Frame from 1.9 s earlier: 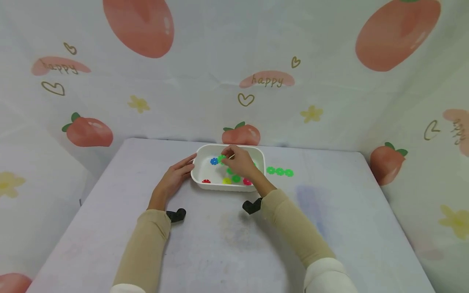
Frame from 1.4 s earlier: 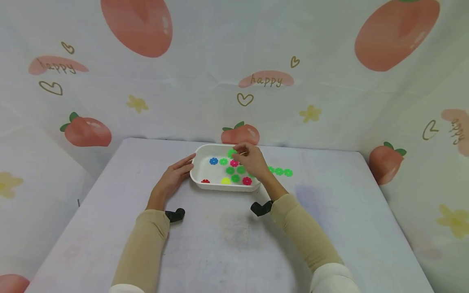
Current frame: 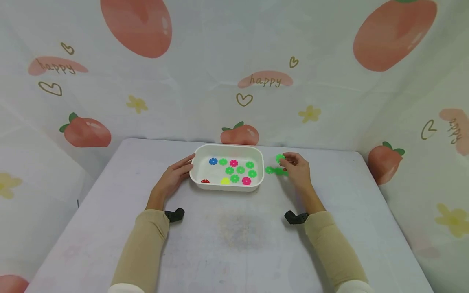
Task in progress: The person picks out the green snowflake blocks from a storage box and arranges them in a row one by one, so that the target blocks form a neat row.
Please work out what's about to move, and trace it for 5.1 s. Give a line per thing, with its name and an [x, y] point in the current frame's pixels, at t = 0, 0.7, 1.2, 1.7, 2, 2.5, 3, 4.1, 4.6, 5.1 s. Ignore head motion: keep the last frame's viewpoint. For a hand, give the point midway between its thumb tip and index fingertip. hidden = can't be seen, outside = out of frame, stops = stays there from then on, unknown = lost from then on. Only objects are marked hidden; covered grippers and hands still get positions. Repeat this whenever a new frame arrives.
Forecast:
green snowflake block: [280, 158] [293, 167] [296, 172] stops
right hand: [280, 157] [294, 164] [297, 169] [297, 170] [299, 165] [296, 155] [284, 150] [248, 150] [230, 155] [216, 159]

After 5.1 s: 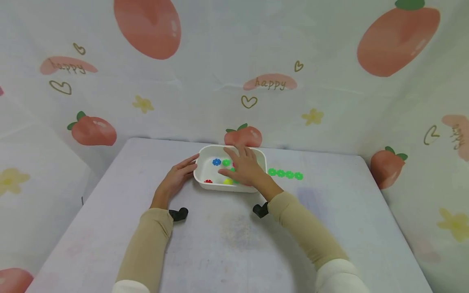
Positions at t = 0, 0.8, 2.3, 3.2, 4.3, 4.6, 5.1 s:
green snowflake block: [226, 163] [226, 163] [225, 163] [237, 157] [259, 160] [268, 163] [281, 166]
right hand: [220, 160] [213, 163] [218, 169] [230, 158] [257, 157] [266, 158] [280, 164]

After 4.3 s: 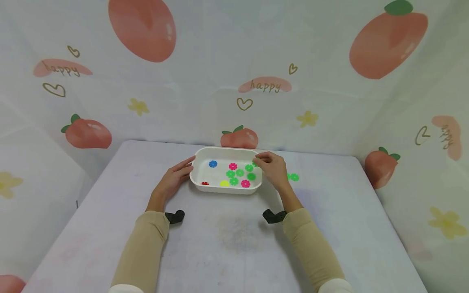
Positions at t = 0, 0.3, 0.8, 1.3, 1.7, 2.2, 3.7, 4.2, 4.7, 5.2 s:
green snowflake block: [255, 161] [264, 164] [277, 167] [291, 171] [301, 173] [303, 176] hidden hidden [303, 178] [303, 178]
right hand: [253, 158] [262, 160] [276, 165] [291, 169] [302, 171] [305, 175] [290, 154] [272, 154] [254, 158] [239, 159]

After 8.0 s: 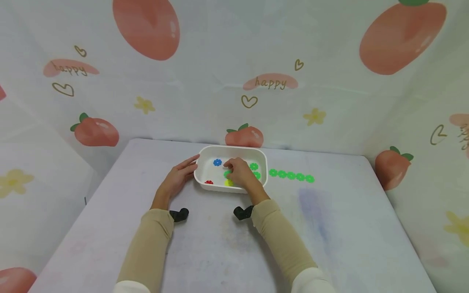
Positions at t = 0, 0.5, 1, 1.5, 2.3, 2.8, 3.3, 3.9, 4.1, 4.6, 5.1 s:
green snowflake block: [228, 173] [228, 160] [240, 154] [252, 155] [273, 159] [288, 163] [305, 168] [317, 174] [318, 176] stops
right hand: [223, 172] [224, 160] [236, 153] [250, 154] [272, 157] [288, 162] [306, 165] [321, 172] [323, 175] [320, 177] [321, 169]

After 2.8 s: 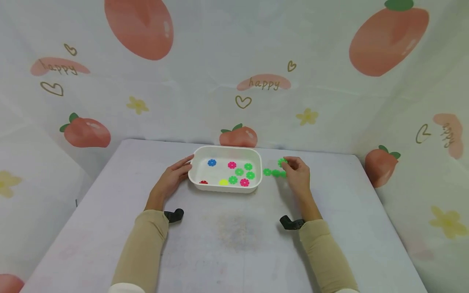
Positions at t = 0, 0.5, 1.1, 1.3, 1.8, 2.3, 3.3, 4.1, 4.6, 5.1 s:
green snowflake block: [282, 162] [298, 167] [310, 173] [311, 175] stops
right hand: [282, 161] [299, 164] [313, 171] [315, 173] [312, 176] [313, 168] [286, 155] [261, 156] [242, 159] [230, 165]

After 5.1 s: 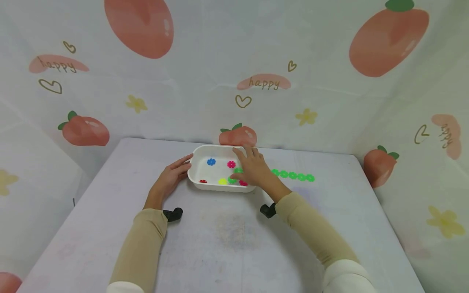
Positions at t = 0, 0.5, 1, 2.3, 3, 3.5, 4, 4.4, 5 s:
green snowflake block: [232, 180] [232, 180] [229, 175] [222, 165] [237, 155] [248, 156] [262, 159] [274, 162] [294, 169]
right hand: [230, 164] [229, 171] [226, 173] [219, 164] [234, 154] [246, 154] [261, 157] [273, 160] [294, 167]

